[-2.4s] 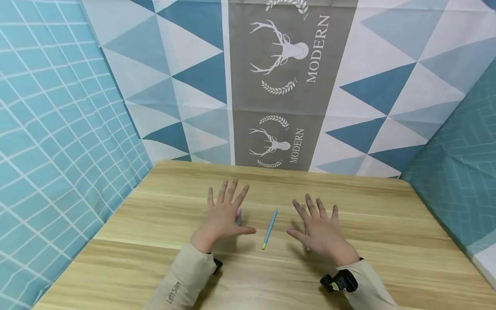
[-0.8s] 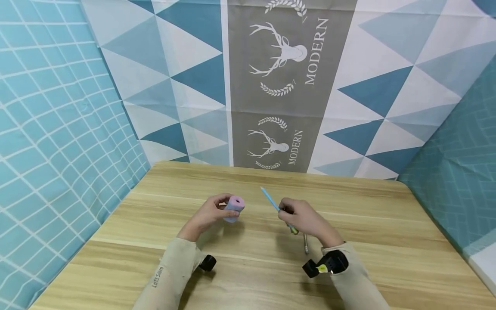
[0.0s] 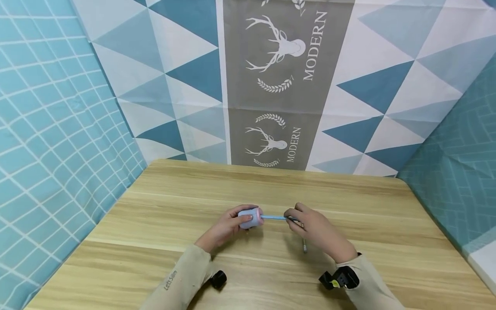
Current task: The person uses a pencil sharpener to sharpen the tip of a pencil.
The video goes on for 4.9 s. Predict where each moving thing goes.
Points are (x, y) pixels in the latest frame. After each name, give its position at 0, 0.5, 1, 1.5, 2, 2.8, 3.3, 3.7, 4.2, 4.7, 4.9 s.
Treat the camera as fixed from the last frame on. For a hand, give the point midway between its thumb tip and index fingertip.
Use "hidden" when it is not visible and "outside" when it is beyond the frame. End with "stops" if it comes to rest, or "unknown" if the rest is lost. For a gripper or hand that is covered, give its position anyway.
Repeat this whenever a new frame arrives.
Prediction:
blue pencil: (282, 219) (275, 219) (273, 219) (272, 220) (277, 221) (272, 221) (279, 224) (276, 222) (269, 220) (270, 222) (277, 223)
right hand: (281, 223) (271, 222) (271, 221) (271, 224) (274, 223) (270, 224) (271, 225) (271, 227) (272, 222) (266, 225) (268, 222)

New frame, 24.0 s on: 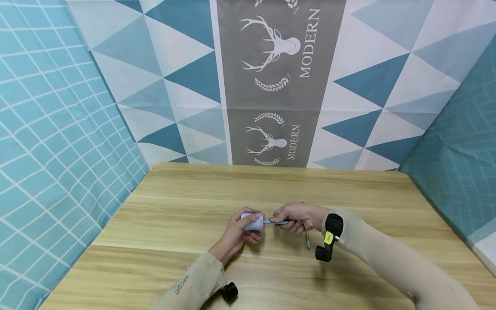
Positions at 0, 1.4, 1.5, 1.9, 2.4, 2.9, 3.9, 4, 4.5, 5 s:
right hand: (272, 223) (276, 225) (277, 222) (278, 222) (282, 222) (276, 224) (280, 225) (282, 227) (275, 224) (274, 221)

